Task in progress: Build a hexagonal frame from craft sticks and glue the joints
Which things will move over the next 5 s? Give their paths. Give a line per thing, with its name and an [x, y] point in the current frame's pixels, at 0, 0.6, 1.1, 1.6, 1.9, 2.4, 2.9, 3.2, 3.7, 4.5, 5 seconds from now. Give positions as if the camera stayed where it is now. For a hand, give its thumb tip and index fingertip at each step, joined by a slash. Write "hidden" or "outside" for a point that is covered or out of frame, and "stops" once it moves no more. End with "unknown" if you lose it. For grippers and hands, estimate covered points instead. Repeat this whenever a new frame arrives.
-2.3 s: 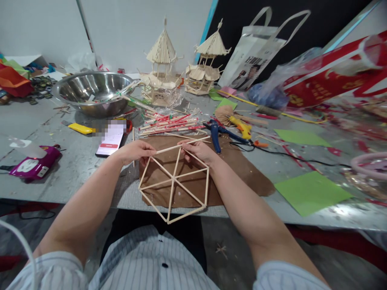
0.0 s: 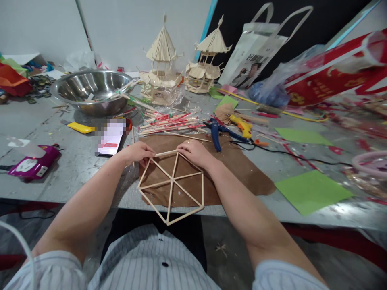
hexagonal wooden stick frame: [172, 180] [172, 179] [172, 180] [171, 181] [171, 181] [171, 174] [169, 156] stops
wooden craft stick: [169, 151] [169, 151] [169, 152] [169, 152] [169, 152] [173, 136] [167, 135] [169, 146] [168, 152] [174, 145] [174, 140]
left hand: [157, 156]/[157, 161] [157, 156]/[156, 159] [157, 157]/[156, 160] [157, 157]/[156, 160] [157, 157]/[156, 159] [155, 153]/[157, 146] [144, 136]/[144, 129] [167, 151]/[169, 142] [167, 152]/[164, 152] [164, 150]/[159, 153] [161, 147]/[157, 153]
right hand: [178, 150]/[176, 151] [178, 150]/[176, 151] [178, 150]/[175, 152] [178, 151]/[175, 151] [177, 151]/[176, 151] [186, 140]/[182, 140] [186, 141]/[182, 140] [173, 150]/[171, 148] [170, 152]/[169, 152] [203, 131]/[206, 124] [217, 135]/[220, 136]

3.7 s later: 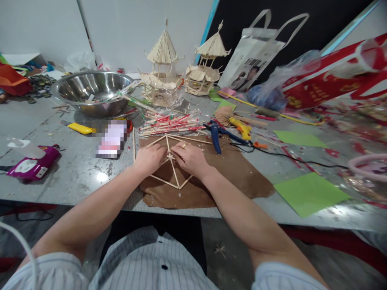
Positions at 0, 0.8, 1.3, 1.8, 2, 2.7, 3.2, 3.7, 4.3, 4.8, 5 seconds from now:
blue pipe cutter: [215, 130] [215, 130] [217, 131] [223, 95] [199, 104] [192, 119] [184, 123] [193, 129] [196, 127] [173, 139] [170, 144]
wooden craft stick: [169, 153] [175, 147] [175, 142] [166, 121] [155, 116] [154, 119] [155, 119] [170, 124] [165, 121] [170, 122] [173, 128]
left hand: [168, 153]/[165, 153] [165, 151]/[160, 154] [162, 148]/[158, 155] [155, 136]/[156, 144] [150, 131]/[153, 138] [152, 133]/[151, 142] [152, 133]/[151, 142] [162, 140]/[161, 149] [156, 137]/[154, 148] [157, 139]/[156, 148] [157, 145]/[158, 149]
right hand: [171, 154]/[170, 153] [204, 133]/[206, 126] [217, 137]/[219, 138] [216, 127]/[220, 134] [202, 139]/[204, 142] [182, 163]/[174, 146] [180, 162]/[171, 140] [193, 157]/[175, 140] [182, 153]/[183, 134] [180, 156]/[178, 134] [176, 159]/[175, 137]

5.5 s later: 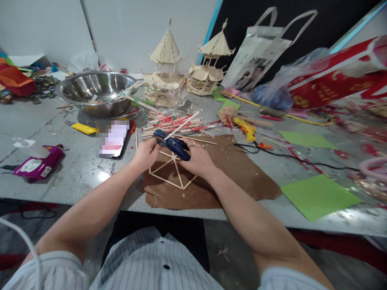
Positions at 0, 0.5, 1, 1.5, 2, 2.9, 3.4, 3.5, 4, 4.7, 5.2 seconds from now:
blue pipe cutter: [174, 145] [173, 145] [173, 146] [173, 146] [173, 146] [183, 154] [181, 154] [183, 151] [221, 134] [218, 137] [218, 137]
wooden craft stick: [177, 129] [177, 129] [176, 129] [175, 129] [173, 128] [166, 151] [164, 147] [164, 147] [162, 143] [158, 145] [159, 146]
short wooden stick piece: hidden hidden hidden hidden hidden [196, 146] [196, 146] [196, 146] [196, 146] [222, 170] [214, 164]
left hand: [161, 145]/[160, 152] [162, 144]/[162, 152] [162, 143]/[163, 150] [163, 143]/[164, 147] [163, 143]/[165, 144] [166, 154]/[163, 156] [165, 154]/[162, 157] [164, 153]/[161, 155] [161, 147]/[161, 148] [162, 142]/[163, 145] [163, 145]/[164, 145]
right hand: [179, 160]/[177, 139] [183, 159]/[178, 142] [179, 159]/[179, 146] [178, 158]/[180, 148] [179, 156]/[182, 151] [180, 146]/[193, 169] [181, 145]/[191, 167] [185, 143]/[195, 166] [216, 137]/[231, 140] [221, 159]/[211, 159] [217, 165]/[215, 165]

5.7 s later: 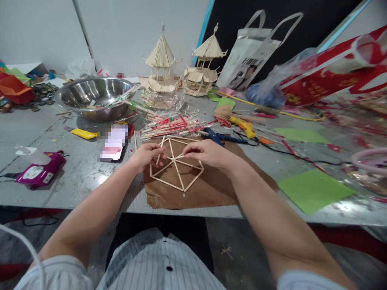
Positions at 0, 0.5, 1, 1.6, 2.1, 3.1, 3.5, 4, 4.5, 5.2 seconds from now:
wooden craft stick: [160, 150] [165, 152] [167, 154] [168, 153] [167, 154] [166, 153] [164, 153] [167, 151] stops
short wooden stick piece: [183, 155] [176, 148] [174, 152] [172, 153] [170, 154] [168, 154] [166, 153] [168, 151] stops
left hand: [166, 150]/[166, 151] [170, 157]/[169, 157] [173, 156]/[173, 157] [171, 158]/[172, 158] [170, 158]/[171, 157] [167, 158]/[167, 160] [166, 157]/[168, 156] [167, 157]/[167, 158] stops
right hand: [187, 157]/[184, 158] [173, 151]/[176, 142] [177, 143]/[178, 141] [172, 150]/[172, 142] [169, 152]/[168, 150] [167, 154]/[165, 150] [168, 154]/[165, 151] [168, 154]/[165, 151] [166, 152]/[166, 152] [170, 150]/[169, 150]

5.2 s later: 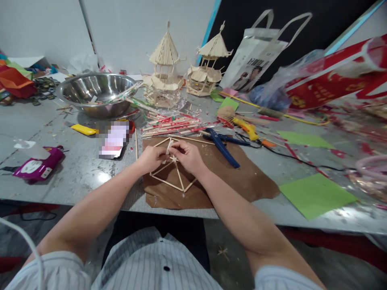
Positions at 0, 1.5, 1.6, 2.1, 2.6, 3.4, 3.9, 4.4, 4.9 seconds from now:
hexagonal wooden stick frame: [174, 160] [171, 174] [172, 173] stops
wooden craft stick: [168, 149] [152, 145] [153, 146] [153, 147] [154, 151] [154, 155] stops
short wooden stick piece: [170, 148] [154, 146] [155, 146] [156, 148] [157, 151] [158, 150] [162, 147] [181, 143] [174, 145]
left hand: [167, 156]/[166, 159] [153, 151]/[151, 154] [154, 152]/[151, 156] [153, 151]/[152, 150] [155, 154]/[150, 158] [154, 158]/[150, 162] stops
right hand: [171, 148]/[169, 149] [183, 154]/[180, 153] [184, 153]/[180, 153] [184, 153]/[181, 153] [184, 151]/[181, 151] [183, 146]/[180, 146] [163, 145]/[162, 145] [181, 146]/[182, 146] [182, 147]/[182, 149]

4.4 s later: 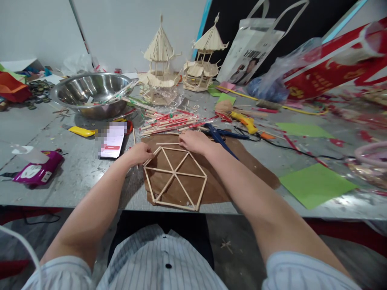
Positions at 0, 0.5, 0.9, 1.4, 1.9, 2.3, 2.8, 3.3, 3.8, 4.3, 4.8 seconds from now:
short wooden stick piece: [180, 140] [173, 143] [172, 155] [171, 158] [169, 159] stops
right hand: [180, 144]/[181, 143] [181, 145]/[181, 146] [175, 157]/[169, 153] [173, 162]/[165, 154] [170, 162]/[165, 155] [169, 163]/[164, 155] [169, 164]/[163, 151] [169, 164]/[163, 153] stops

